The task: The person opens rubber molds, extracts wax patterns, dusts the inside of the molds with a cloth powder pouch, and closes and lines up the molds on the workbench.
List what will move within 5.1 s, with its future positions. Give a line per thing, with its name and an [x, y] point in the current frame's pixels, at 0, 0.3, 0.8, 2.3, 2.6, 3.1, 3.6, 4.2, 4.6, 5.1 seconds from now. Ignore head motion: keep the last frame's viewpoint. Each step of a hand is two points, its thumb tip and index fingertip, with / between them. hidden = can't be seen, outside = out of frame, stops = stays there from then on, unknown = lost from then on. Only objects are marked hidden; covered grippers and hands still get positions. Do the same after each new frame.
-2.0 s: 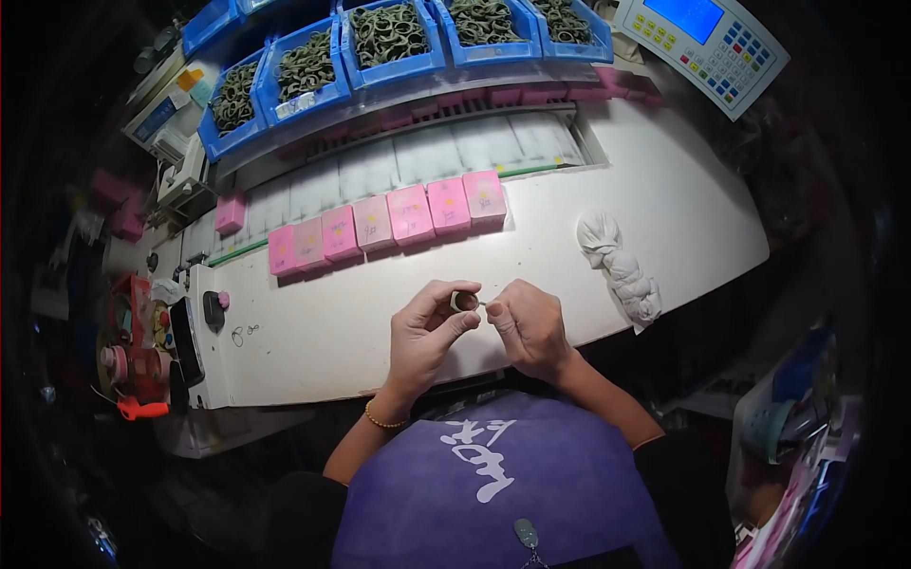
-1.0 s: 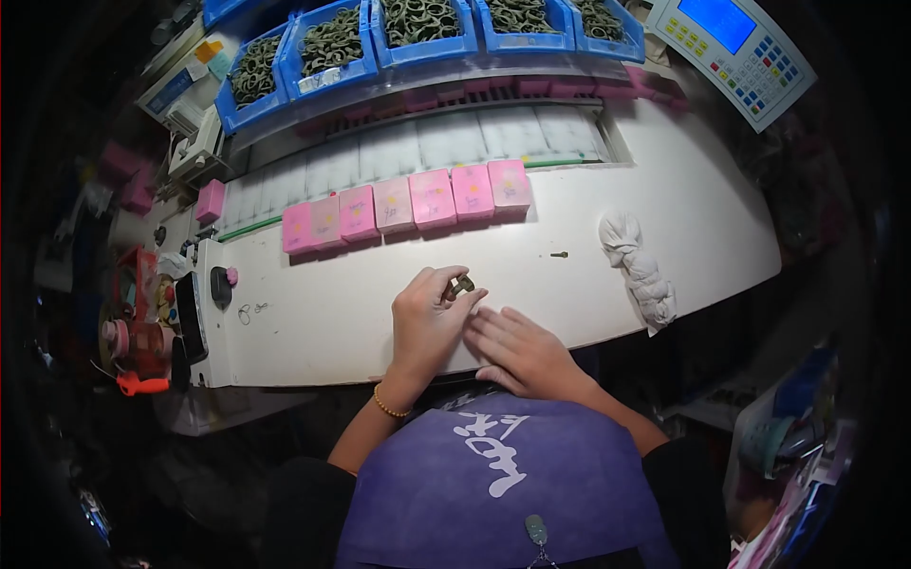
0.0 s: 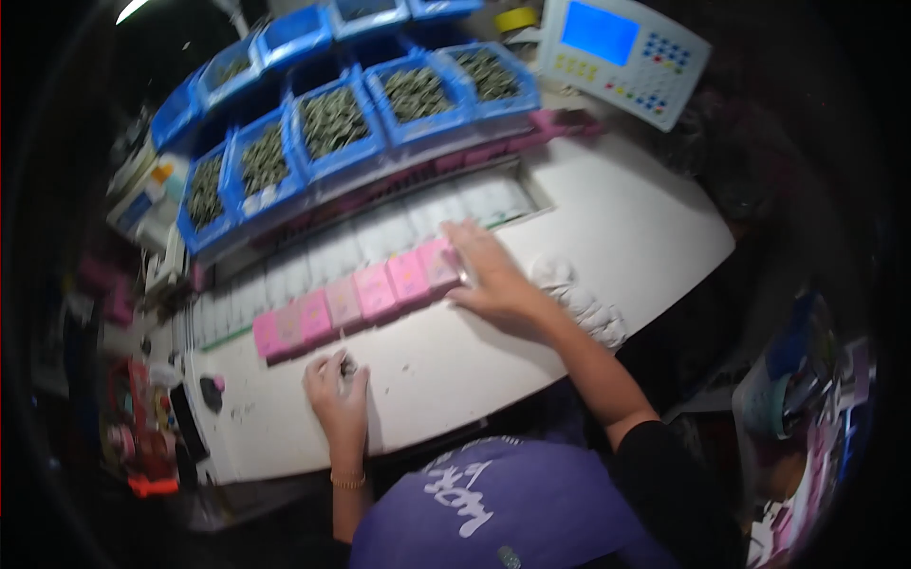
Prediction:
pink rubber mold: [443, 265] [463, 282] [454, 377] [450, 375] [450, 374] [457, 367] [448, 376] [438, 382] [438, 381] [448, 373]
dark green wax ring: hidden hidden hidden hidden hidden [463, 368] [458, 373] [453, 378] [458, 377] [452, 305]
left hand: [363, 374]/[342, 357] [395, 385]/[369, 356] [464, 389]/[446, 360] [465, 384]/[447, 359] [467, 385]/[448, 358] [471, 384]/[446, 356] [472, 386]/[447, 351] [437, 389]/[430, 362] [445, 384]/[436, 361] [451, 376]/[431, 367]
right hand: [454, 294]/[446, 232] [462, 309]/[448, 270] [462, 400]/[457, 348] [464, 390]/[461, 365] [470, 384]/[463, 366] [471, 370]/[469, 338] [472, 354]/[446, 362] [463, 397]/[447, 356] [470, 393]/[452, 358] [451, 330]/[459, 284]

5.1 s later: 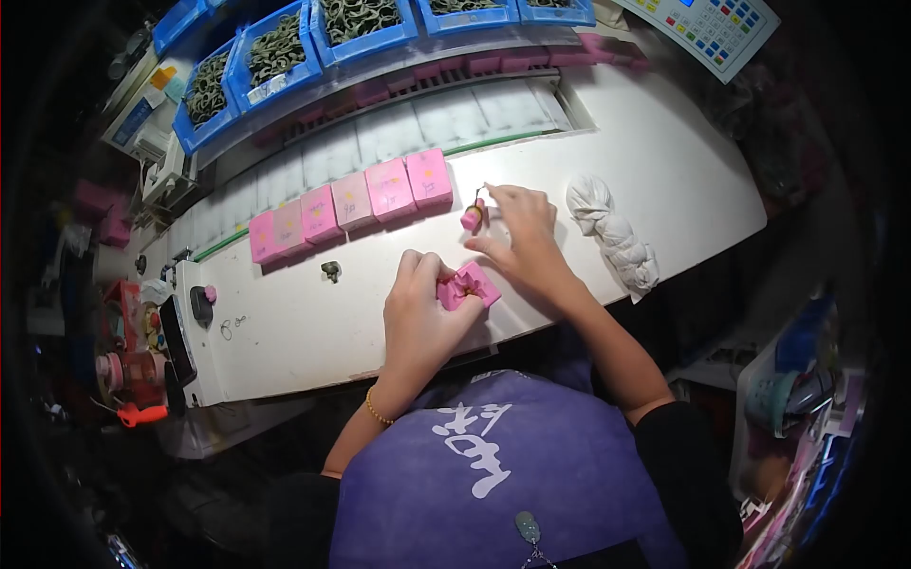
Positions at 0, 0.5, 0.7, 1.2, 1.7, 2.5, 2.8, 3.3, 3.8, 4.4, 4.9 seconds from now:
pink rubber mold: [467, 289] [467, 286] [471, 288] [470, 304] [461, 293] [464, 292] [460, 298] [455, 290] [400, 246] [388, 242] [388, 242]
white cloth powder pouch: [613, 235] [613, 235] [613, 235] [613, 235] [613, 235] [528, 263] [492, 273] [591, 222] [616, 243] stops
dark green wax ring: [478, 212] [467, 215] [467, 215] [467, 215] [467, 215] [467, 215] [467, 215] [467, 215] [468, 212] [460, 268] [476, 274]
pink and yellow mold core half: [474, 211] [460, 212] [460, 212] [460, 212] [460, 212] [460, 212] [460, 212] [460, 212] [459, 211] [462, 268] [473, 278]
pink and yellow mold core half: [470, 222] [478, 220] [478, 220] [478, 220] [478, 220] [478, 220] [478, 220] [478, 220] [480, 216] [505, 240] [506, 237]
small green wax sprue: hidden hidden hidden hidden hidden hidden hidden hidden hidden [443, 239] [452, 256]
left hand: [469, 293]/[447, 280] [486, 289]/[446, 285] [486, 290]/[448, 284] [461, 299]/[440, 293] [474, 308]/[447, 250] [484, 335]/[444, 248] [483, 335]/[442, 250] [451, 310]/[459, 283] [416, 268]/[409, 222] [446, 266]/[454, 267] [467, 275]/[475, 286]
right hand: [473, 240]/[487, 190] [496, 286]/[463, 265] [485, 269]/[462, 258] [498, 272]/[494, 240] [483, 248]/[463, 205] [553, 298]/[524, 269] [529, 321]/[495, 285] [601, 256]/[591, 220] [478, 230]/[484, 215] [507, 258]/[506, 237] [480, 299]/[474, 261]

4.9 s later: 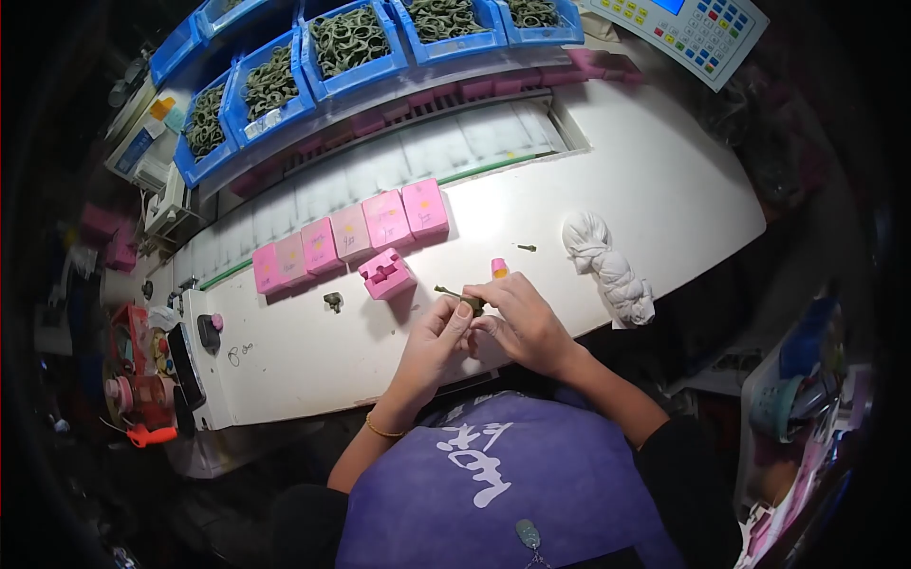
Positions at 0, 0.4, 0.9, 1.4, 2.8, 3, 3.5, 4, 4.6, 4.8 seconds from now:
pink rubber mold: [386, 275] [386, 275] [386, 275] [386, 275] [386, 275] [386, 275] [386, 275] [386, 275] [436, 314] [413, 308]
white cloth powder pouch: [608, 267] [608, 267] [608, 267] [608, 267] [521, 344] [522, 361] [597, 267] stops
dark green wax ring: [471, 304] [486, 290] [522, 249] stops
pink and yellow mold core half: [468, 309] [484, 317] [465, 309] [460, 313] [469, 316] [482, 323] [478, 313] [475, 310] [402, 320] [427, 320]
pink and yellow mold core half: [500, 269] [500, 269] [495, 270] [479, 304] [465, 292] [484, 297] [479, 291] [481, 289] [404, 297] [429, 300]
small green wax sprue: [446, 290] [460, 297] [521, 225] stops
left hand: [463, 305]/[472, 315] [484, 320]/[492, 334] [471, 321]/[455, 314] [466, 324]/[454, 309] [492, 339]/[466, 279] [497, 342]/[476, 279] [494, 327]/[478, 274] [424, 305]/[411, 273] [405, 299]/[411, 287] [400, 298]/[411, 289]
right hand: [477, 327]/[469, 292] [497, 298]/[489, 269] [502, 280]/[500, 254] [490, 307]/[478, 293] [524, 340]/[496, 306] [525, 347]/[486, 332] [531, 311]/[527, 257] [478, 329]/[484, 279] [407, 338]/[408, 280] [432, 337]/[431, 285]

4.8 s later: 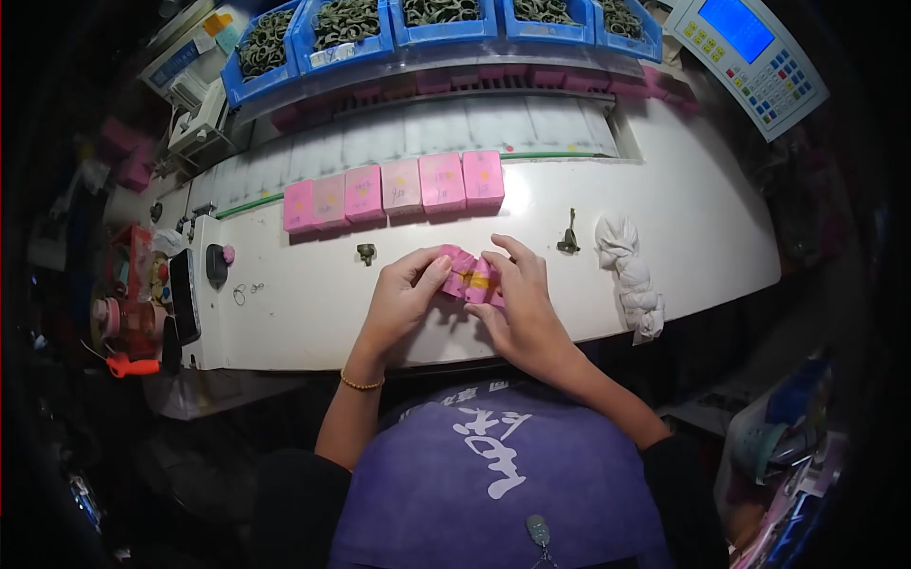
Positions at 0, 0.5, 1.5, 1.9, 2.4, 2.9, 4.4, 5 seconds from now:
pink rubber mold: [461, 275] [458, 272] [439, 302] [366, 221] [282, 141] [235, 154] stops
dark green wax ring: [568, 240] [568, 240] [568, 240] [568, 240] [568, 240] [571, 241] [561, 278] [599, 258]
small green wax sprue: [571, 218] [571, 218] [571, 218] [571, 218] [571, 218] [573, 218] [543, 278] [498, 279]
left hand: [446, 262]/[455, 256] [445, 262]/[455, 247] [455, 327]/[437, 287] [397, 238]/[362, 216] [302, 141]/[272, 149] [417, 231]/[416, 221] [543, 285]/[540, 281] [450, 265]/[448, 265]
right hand: [472, 308]/[485, 255] [477, 299]/[483, 252] [499, 331]/[494, 270] [501, 314]/[496, 300] [504, 309]/[500, 298] [562, 255]/[578, 240] [581, 266]/[561, 286] [597, 261]/[589, 267]

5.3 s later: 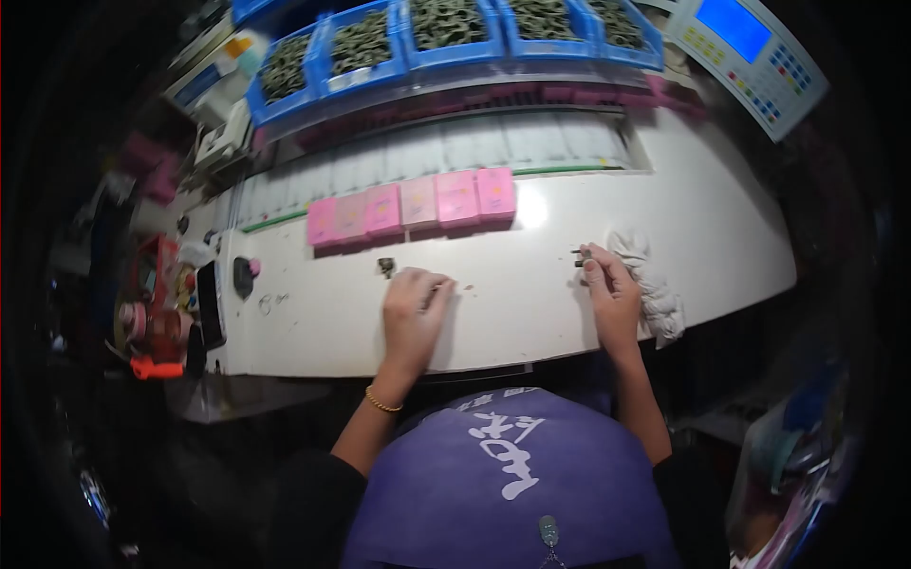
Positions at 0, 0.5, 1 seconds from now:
dark green wax ring: [584, 262] [562, 256] [421, 337]
small green wax sprue: [489, 290] [460, 291] hidden
left hand: [444, 284]/[439, 281] [472, 387]/[470, 380] [457, 406]/[453, 394]
right hand: [588, 261]/[583, 255] [566, 260]/[557, 260] [430, 346]/[432, 339]

